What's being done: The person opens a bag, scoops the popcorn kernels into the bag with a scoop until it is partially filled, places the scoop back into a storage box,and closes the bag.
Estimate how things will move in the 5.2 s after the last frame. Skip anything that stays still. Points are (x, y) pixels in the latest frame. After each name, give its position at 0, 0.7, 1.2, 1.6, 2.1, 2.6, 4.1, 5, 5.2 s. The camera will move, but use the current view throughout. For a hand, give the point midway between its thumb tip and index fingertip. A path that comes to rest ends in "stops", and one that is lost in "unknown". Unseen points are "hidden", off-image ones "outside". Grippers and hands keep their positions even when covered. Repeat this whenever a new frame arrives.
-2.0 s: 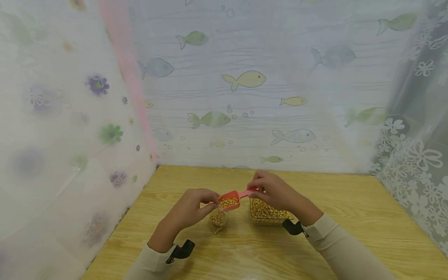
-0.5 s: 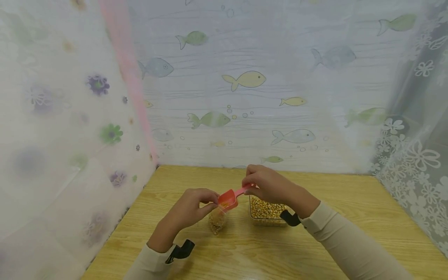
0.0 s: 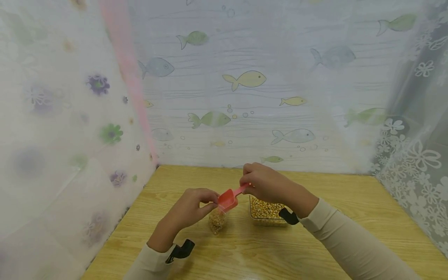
pink plastic scoop: (230, 198) (232, 198) (233, 199) (237, 199) (247, 200) (259, 201) (282, 206) (276, 207) (275, 208)
right hand: (240, 193) (244, 193) (250, 195) (255, 198) (265, 199) (276, 201) (296, 203) (289, 206) (288, 208)

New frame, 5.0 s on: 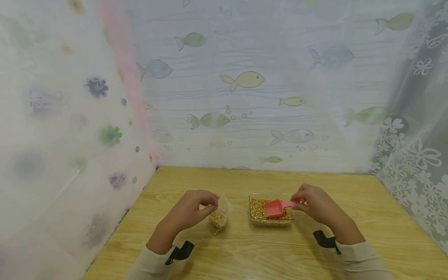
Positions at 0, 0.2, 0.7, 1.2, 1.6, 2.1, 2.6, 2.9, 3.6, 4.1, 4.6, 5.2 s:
pink plastic scoop: (276, 208) (275, 208) (271, 208) (270, 208) (267, 208) (270, 209) (273, 208) (274, 208) (270, 205) (269, 204) (271, 206) (266, 199)
right hand: (289, 206) (288, 208) (283, 209) (281, 209) (277, 210) (281, 209) (283, 209) (285, 208) (284, 205) (283, 205) (285, 206) (281, 200)

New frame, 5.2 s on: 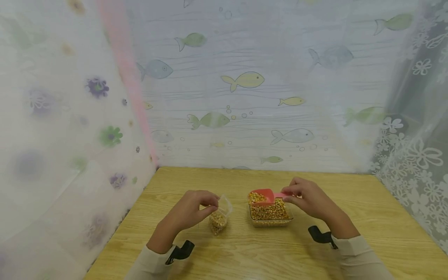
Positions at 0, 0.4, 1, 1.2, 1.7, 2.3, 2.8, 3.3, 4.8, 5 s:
pink plastic scoop: (265, 197) (257, 194) (246, 195) (243, 196) (237, 199) (233, 200) (231, 201) (231, 201) (232, 198) (235, 198)
right hand: (280, 198) (273, 195) (261, 195) (258, 195) (253, 196) (248, 197) (244, 197) (244, 195) (246, 194) (249, 194)

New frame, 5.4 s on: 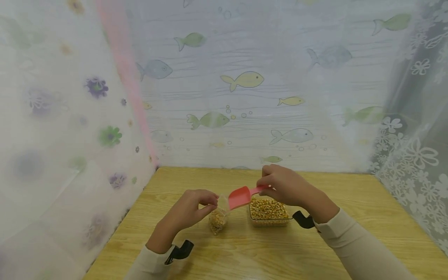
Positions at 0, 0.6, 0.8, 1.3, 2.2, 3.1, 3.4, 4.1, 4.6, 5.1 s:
pink plastic scoop: (242, 197) (262, 196) (270, 197) (284, 204) (298, 208) (293, 215) (294, 211) (288, 211) (284, 211) (281, 209)
clear storage box of popcorn kernels: (269, 212) (269, 212) (269, 212) (269, 212) (284, 213) (282, 215) (283, 215) (283, 216) (283, 216) (277, 214)
right hand: (257, 195) (277, 196) (284, 197) (296, 203) (309, 209) (305, 221) (307, 214) (301, 212) (295, 213) (293, 210)

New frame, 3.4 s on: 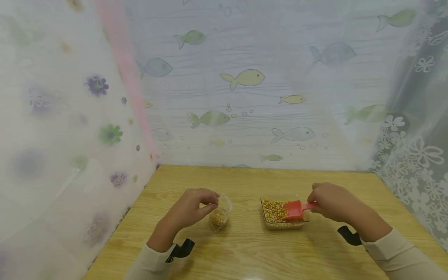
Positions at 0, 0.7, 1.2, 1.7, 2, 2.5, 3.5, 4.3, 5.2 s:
pink plastic scoop: (295, 209) (289, 209) (285, 210) (282, 208) (284, 208) (285, 206) (270, 199) (247, 196) (232, 200)
right hand: (307, 213) (302, 211) (296, 212) (293, 209) (298, 207) (301, 206) (284, 201) (263, 196) (245, 199)

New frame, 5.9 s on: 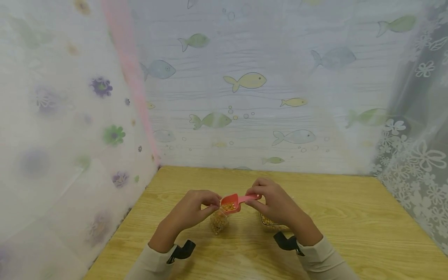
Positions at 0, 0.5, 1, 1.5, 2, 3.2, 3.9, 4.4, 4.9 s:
pink plastic scoop: (232, 203) (231, 203) (234, 202) (244, 198) (261, 201) (289, 207) (283, 210) (280, 209) (273, 210)
right hand: (243, 201) (242, 201) (244, 200) (256, 195) (273, 198) (300, 202) (294, 205) (290, 205) (284, 206)

